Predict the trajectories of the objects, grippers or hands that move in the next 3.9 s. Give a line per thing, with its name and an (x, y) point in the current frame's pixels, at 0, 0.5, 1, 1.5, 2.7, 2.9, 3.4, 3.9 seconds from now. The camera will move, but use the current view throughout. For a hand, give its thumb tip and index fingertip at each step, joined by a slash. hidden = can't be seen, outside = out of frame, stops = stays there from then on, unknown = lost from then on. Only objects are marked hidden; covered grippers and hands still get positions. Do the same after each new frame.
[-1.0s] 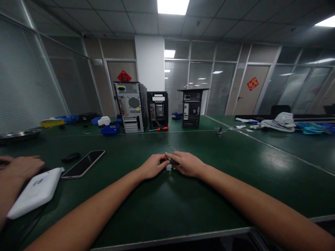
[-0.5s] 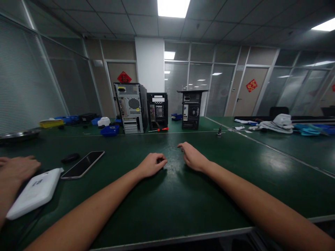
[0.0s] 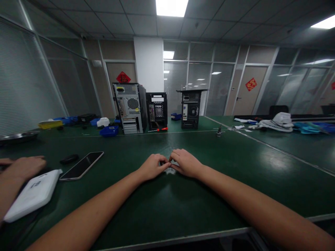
small gray metal part: (171, 161) (190, 156) (209, 152) (226, 147) (221, 145) (221, 144) (172, 160) hidden
left hand: (171, 164)/(169, 168) (166, 159)/(163, 165) (166, 161)/(163, 167) stops
right hand: (170, 166)/(171, 162) (201, 140)/(199, 140) (225, 138)/(222, 140) (229, 139)/(229, 137) (223, 145)/(224, 143) (219, 146)/(218, 142) (174, 164)/(168, 154) (179, 158)/(171, 148)

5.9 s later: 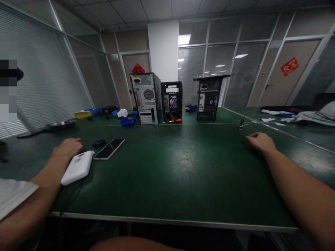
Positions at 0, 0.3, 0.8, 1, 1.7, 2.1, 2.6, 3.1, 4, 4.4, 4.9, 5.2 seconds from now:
small gray metal part: hidden hidden hidden hidden hidden hidden hidden hidden (192, 144) (186, 151) stops

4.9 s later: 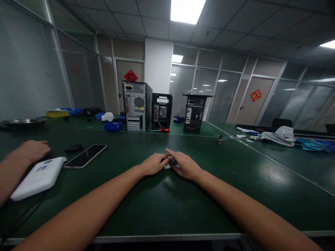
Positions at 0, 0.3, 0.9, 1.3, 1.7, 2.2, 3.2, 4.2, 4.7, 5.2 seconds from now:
small gray metal part: (172, 161) (172, 161) (172, 161) (190, 158) (206, 156) (226, 153) (226, 153) (226, 153) (225, 154) (220, 149)
left hand: (170, 160)/(169, 165) (169, 161)/(168, 161) (174, 162)/(170, 166) (165, 162)/(160, 164) stops
right hand: (173, 166)/(166, 151) (179, 158)/(173, 147) (173, 163)/(172, 160) (206, 144)/(204, 143) (221, 145)/(220, 145) (229, 147)/(228, 147) (228, 149)/(227, 149) (226, 151)/(228, 151) (226, 151)/(226, 151) (216, 153)/(215, 145)

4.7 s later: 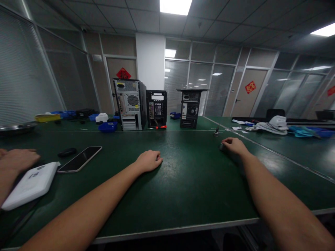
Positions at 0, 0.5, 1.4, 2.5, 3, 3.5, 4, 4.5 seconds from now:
small gray metal part: (222, 146) (216, 142) (176, 152) hidden (222, 146) stops
left hand: (163, 159)/(158, 162) (162, 160)/(158, 162) (169, 159)/(168, 159) (167, 157)/(166, 162) stops
right hand: (223, 143)/(223, 143) (213, 147)/(212, 139) (176, 156)/(174, 151) (213, 139)/(212, 140) (224, 136)/(224, 135) (224, 140)/(225, 141) stops

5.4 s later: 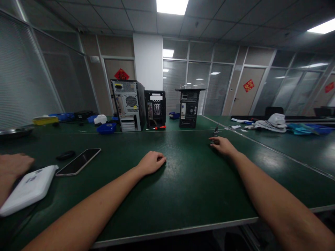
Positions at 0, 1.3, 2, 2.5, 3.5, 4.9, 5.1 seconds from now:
small gray metal part: (215, 142) (171, 160) (201, 150) (217, 145) (217, 145) hidden hidden
right hand: (211, 145)/(209, 139) (170, 165)/(169, 160) (213, 138)/(212, 139) (219, 135)/(220, 134) (218, 140)/(216, 139) (217, 141)/(220, 142) (217, 141)/(219, 142)

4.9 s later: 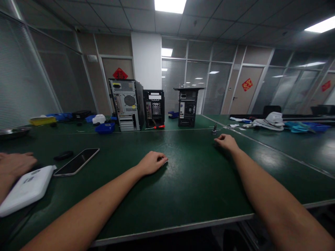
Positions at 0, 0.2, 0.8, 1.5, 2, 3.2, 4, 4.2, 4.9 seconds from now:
small gray metal part: hidden hidden (205, 140) (168, 156) (168, 158) (214, 143) stops
right hand: (216, 140)/(218, 141) (216, 140)/(217, 141) (202, 143)/(199, 134) (173, 159)/(163, 149) (169, 163)/(168, 157) (213, 135)/(213, 135) (215, 139)/(213, 138) stops

